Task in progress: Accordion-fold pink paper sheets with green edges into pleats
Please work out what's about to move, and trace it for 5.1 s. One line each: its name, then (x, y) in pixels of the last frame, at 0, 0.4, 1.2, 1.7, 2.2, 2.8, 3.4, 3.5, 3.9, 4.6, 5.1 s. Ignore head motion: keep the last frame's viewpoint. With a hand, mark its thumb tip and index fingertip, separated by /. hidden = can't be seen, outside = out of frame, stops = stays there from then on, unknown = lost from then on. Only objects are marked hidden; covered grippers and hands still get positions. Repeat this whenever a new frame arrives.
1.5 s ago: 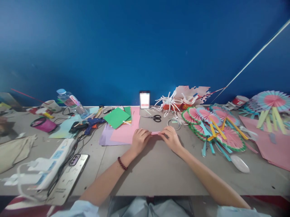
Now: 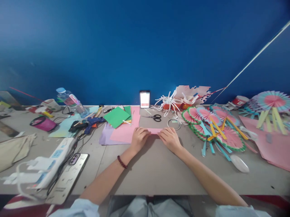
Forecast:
left hand: (150, 133)/(151, 134) (150, 134)/(151, 135) (149, 133)/(151, 129) (149, 133)/(152, 130) (151, 135)/(152, 128) (160, 146)/(157, 139) (150, 136)/(152, 132) (148, 134)/(151, 132) (145, 134)/(148, 134) (145, 132)/(147, 133) (148, 132)/(147, 133)
right hand: (159, 135)/(157, 135) (159, 135)/(157, 135) (160, 133)/(158, 134) (158, 134)/(157, 135) (160, 133)/(158, 135) (164, 128)/(167, 124) (163, 130)/(162, 128) (163, 131)/(161, 128) (162, 132)/(160, 134) stops

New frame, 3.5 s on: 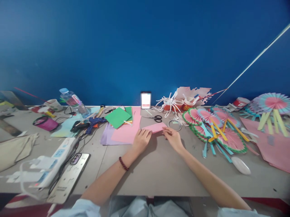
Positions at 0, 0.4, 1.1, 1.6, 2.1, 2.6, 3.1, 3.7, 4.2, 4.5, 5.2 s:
pink paper sheet with green edges: (154, 128) (153, 129) (153, 129) (154, 129) (154, 129) (154, 130) (159, 134) (158, 129) (159, 130) (158, 130) (158, 133)
left hand: (150, 135)/(153, 133) (146, 135)/(149, 135) (146, 132)/(148, 133) (149, 133)/(148, 134) (149, 133)/(149, 132) (153, 134)/(155, 132) (159, 135)/(158, 131) (159, 128)/(160, 120) (158, 125)/(160, 120) (157, 124)/(161, 120) (160, 122)/(161, 121)
right hand: (164, 131)/(162, 129) (163, 133)/(161, 134) (163, 131)/(162, 132) (163, 131)/(162, 133) (162, 133)/(161, 134) (162, 133)/(160, 131) (164, 134)/(164, 134) (159, 123)/(161, 120) (161, 122)/(161, 120) (162, 123)/(160, 120) (163, 121)/(162, 122)

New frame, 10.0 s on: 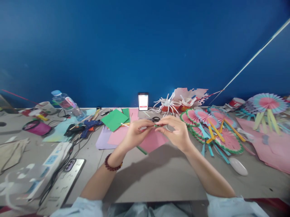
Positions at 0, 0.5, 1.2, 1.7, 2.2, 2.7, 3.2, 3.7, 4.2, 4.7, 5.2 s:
pink paper sheet with green edges: (153, 139) (153, 137) (152, 133) (154, 130) (155, 133) (158, 130) stops
left hand: (154, 126)/(157, 128) (156, 126)/(159, 125) (154, 126)/(157, 128) (151, 127)/(153, 125) (150, 127)/(151, 129) (149, 126)/(150, 124) (148, 123)/(147, 121) (144, 119)/(145, 117) (143, 120)/(148, 120) (145, 122)/(147, 117) (145, 122)/(145, 115)
right hand: (157, 127)/(156, 126) (160, 121)/(160, 125) (157, 126)/(157, 124) (165, 119)/(165, 121) (164, 117)/(166, 120) (168, 115)/(169, 117) stops

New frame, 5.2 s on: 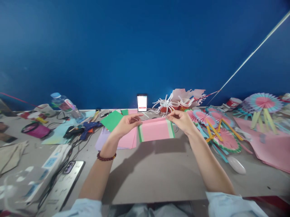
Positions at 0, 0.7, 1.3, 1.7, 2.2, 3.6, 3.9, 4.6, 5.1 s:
pink paper sheet with green edges: (155, 130) (154, 130) (154, 127) (156, 128) (156, 135) (153, 150) (153, 150) (152, 151) (152, 152)
left hand: (143, 122)/(144, 116) (143, 121)/(145, 116) (142, 118)/(141, 115) (142, 121)/(144, 120) (147, 129)/(150, 125) (150, 158)/(152, 147) (151, 160)/(151, 146) (147, 154)/(147, 145) (145, 156)/(147, 145)
right hand: (165, 117)/(168, 119) (164, 117)/(167, 118) (166, 115)/(167, 116) (168, 113)/(166, 114) (163, 116)/(162, 116) (158, 151)/(154, 144) (158, 156)/(155, 144) (162, 142)/(158, 141) (161, 144)/(161, 145)

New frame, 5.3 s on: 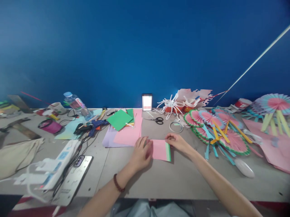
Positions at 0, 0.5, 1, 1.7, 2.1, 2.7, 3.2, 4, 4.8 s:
pink paper sheet with green edges: (157, 149) (157, 148) (155, 144) (157, 146) (158, 147) (157, 147) (158, 151) (157, 152) (158, 155)
left hand: (149, 154)/(153, 142) (155, 150)/(154, 142) (147, 134)/(149, 136) (146, 139)/(148, 140) (148, 145)/(152, 142) (156, 154)/(156, 141) (157, 158)/(155, 146) (147, 143)/(152, 144) (148, 145)/(150, 146)
right hand: (165, 141)/(165, 140) (155, 145)/(148, 143) (166, 136)/(163, 136) (165, 138)/(163, 138) (164, 138)/(162, 140) (163, 148)/(159, 140) (162, 155)/(160, 146) (165, 143)/(161, 146) (167, 145)/(166, 146)

